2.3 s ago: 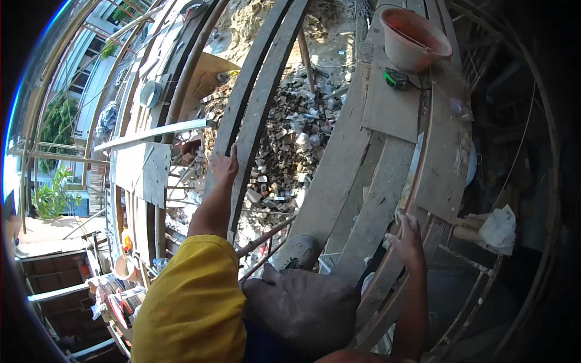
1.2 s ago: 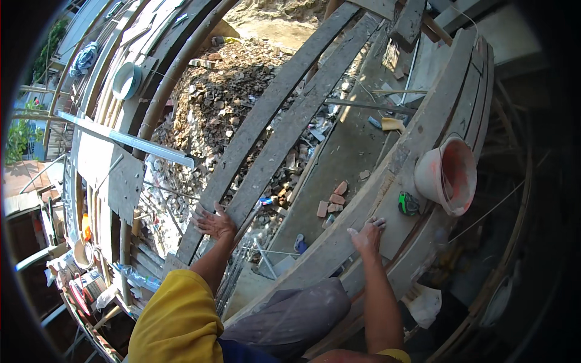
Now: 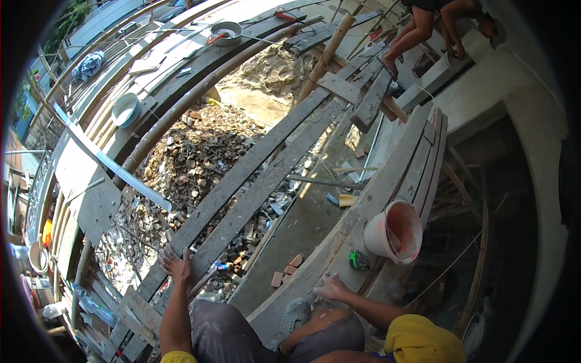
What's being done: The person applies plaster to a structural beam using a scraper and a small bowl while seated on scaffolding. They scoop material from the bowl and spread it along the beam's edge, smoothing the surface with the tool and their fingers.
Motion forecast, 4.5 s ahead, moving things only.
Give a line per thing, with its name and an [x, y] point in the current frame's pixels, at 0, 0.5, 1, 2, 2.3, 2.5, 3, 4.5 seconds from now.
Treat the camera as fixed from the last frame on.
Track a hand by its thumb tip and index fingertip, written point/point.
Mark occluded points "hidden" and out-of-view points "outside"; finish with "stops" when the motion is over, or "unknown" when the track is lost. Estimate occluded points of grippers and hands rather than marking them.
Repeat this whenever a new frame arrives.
light blue plastic bowl: [126, 110] [126, 110] [126, 110] [126, 110] [126, 110] [126, 110] [128, 110] [227, 254]
left hand: [186, 249]/[164, 245] [188, 247]/[171, 241] [255, 217]/[232, 221] [165, 116]/[161, 117] [142, 130]/[141, 132] [136, 127]/[141, 132] [123, 127]/[125, 135] [190, 239]/[195, 245]
right hand: [314, 291]/[328, 272] [289, 270]/[294, 263] [291, 274]/[295, 268] [301, 284]/[315, 269] [304, 283]/[319, 266] [308, 286]/[325, 269] [311, 284]/[326, 270] [252, 244]/[258, 245]

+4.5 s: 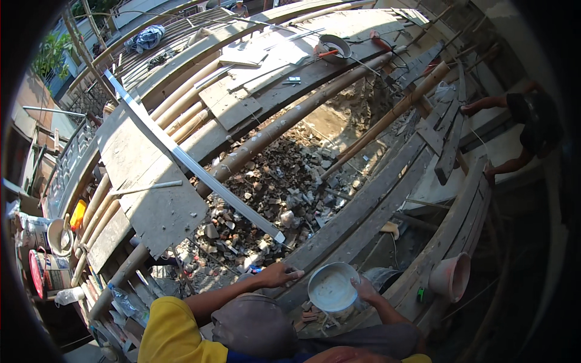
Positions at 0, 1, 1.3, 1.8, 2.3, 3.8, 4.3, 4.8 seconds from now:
light blue plastic bowl: [333, 287] [341, 279] [338, 276] [328, 273] [265, 172] [209, 262] [210, 245] [163, 163]
left hand: [302, 273]/[296, 274] [178, 213]/[177, 213] [197, 207]/[193, 206] [320, 277]/[314, 260] [259, 178]/[253, 179] [209, 272]/[213, 278] [201, 259]/[206, 260] [151, 181]/[157, 187]
right hand: [350, 277]/[350, 277] [361, 273]/[360, 271] [359, 272]/[360, 273] [350, 272]/[351, 269] [364, 270]/[357, 271] [349, 256]/[355, 262] [346, 259]/[352, 266] [354, 254]/[358, 258]

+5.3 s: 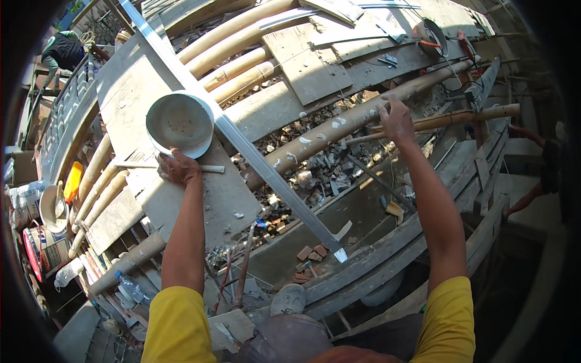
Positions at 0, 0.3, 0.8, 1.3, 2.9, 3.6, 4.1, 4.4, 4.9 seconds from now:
light blue plastic bowl: [181, 125] [178, 134] [183, 143] [177, 146] outside [428, 233] [411, 304] [421, 289] [426, 284]
worn gray sandpaper sheets: hidden hidden [347, 7] hidden [405, 326] [405, 328] hidden hidden hidden
left hand: [173, 147]/[161, 152] [172, 152]/[159, 159] [181, 155]/[164, 162] [174, 155]/[157, 163] [276, 15]/[268, 24] [415, 252]/[404, 243] [405, 302]/[395, 300] [418, 291]/[408, 286] [424, 288]/[412, 278]
right hand: [380, 106]/[385, 98] [340, 34]/[350, 23] [334, 21]/[353, 11] [348, 10]/[351, 11] [392, 343]/[396, 340] [387, 332]/[390, 332] [386, 294]/[388, 287] [390, 303]/[392, 299] [387, 331]/[388, 320]

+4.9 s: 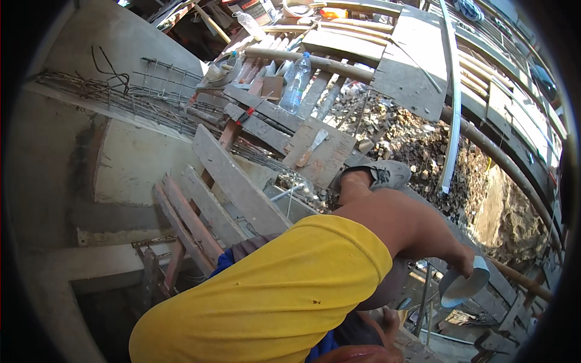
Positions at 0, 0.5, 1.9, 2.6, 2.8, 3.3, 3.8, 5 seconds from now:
light blue plastic bowl: [464, 281] [480, 265] [305, 127] [404, 103] [506, 127] hidden outside [497, 349]
left hand: [463, 279]/[459, 268] [476, 261]/[471, 258] [300, 140]/[299, 145] [393, 116]/[395, 125] [490, 130]/[483, 136] [514, 332]/[507, 334] [483, 345]/[478, 347] [509, 331]/[506, 331]
right hand: [371, 316]/[380, 311] [376, 304]/[382, 302] [383, 304]/[383, 306] [374, 310]/[375, 310] [380, 302]/[381, 302] [409, 309]/[405, 308] outside/[468, 355] outside

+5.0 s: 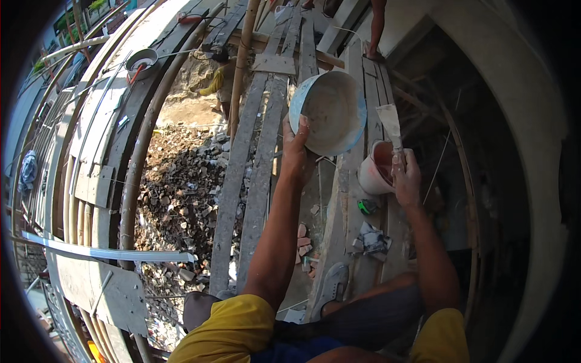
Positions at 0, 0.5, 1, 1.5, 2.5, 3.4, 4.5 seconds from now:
light blue plastic bowl: [328, 113] [349, 144] [343, 144] [335, 137] [352, 130] [355, 121] [350, 121]
plaster-coated scraper: [394, 136] [391, 145] [365, 154] [336, 169] [372, 140] [364, 147] [365, 148]
left hand: [302, 116]/[301, 108] [344, 135]/[325, 119] [346, 134]/[327, 123] [323, 127]/[307, 119] [354, 134]/[329, 108] [331, 135]/[315, 107] [315, 142]/[314, 114]
right hand: [395, 159]/[395, 150] [401, 158]/[405, 144] [377, 170]/[378, 161] [345, 189]/[344, 191] [381, 159]/[386, 155] [365, 168]/[369, 150] [362, 165]/[370, 165]

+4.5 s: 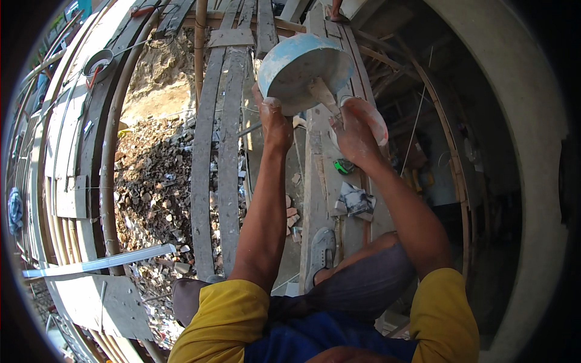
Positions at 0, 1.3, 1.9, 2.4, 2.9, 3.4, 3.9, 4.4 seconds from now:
light blue plastic bowl: [305, 74] [306, 85] [309, 81] [306, 77] [303, 74] [298, 72] [297, 88] [296, 80]
plaster-coated scraper: [329, 103] [310, 122] [316, 114] [315, 113] [322, 104] [312, 110] [320, 106] [311, 102]
left hand: [267, 100]/[267, 74] [277, 99]/[269, 78] [279, 108]/[271, 78] [266, 110]/[266, 77] [270, 111]/[265, 75] [261, 103]/[263, 76] [272, 99]/[264, 84] [271, 95]/[261, 83]
right hand: [328, 120]/[337, 120] [309, 139]/[313, 137] [319, 125]/[327, 119] [315, 128]/[318, 122] [317, 121]/[323, 122] [312, 127]/[312, 110] [322, 126]/[332, 118] [313, 121]/[320, 108]

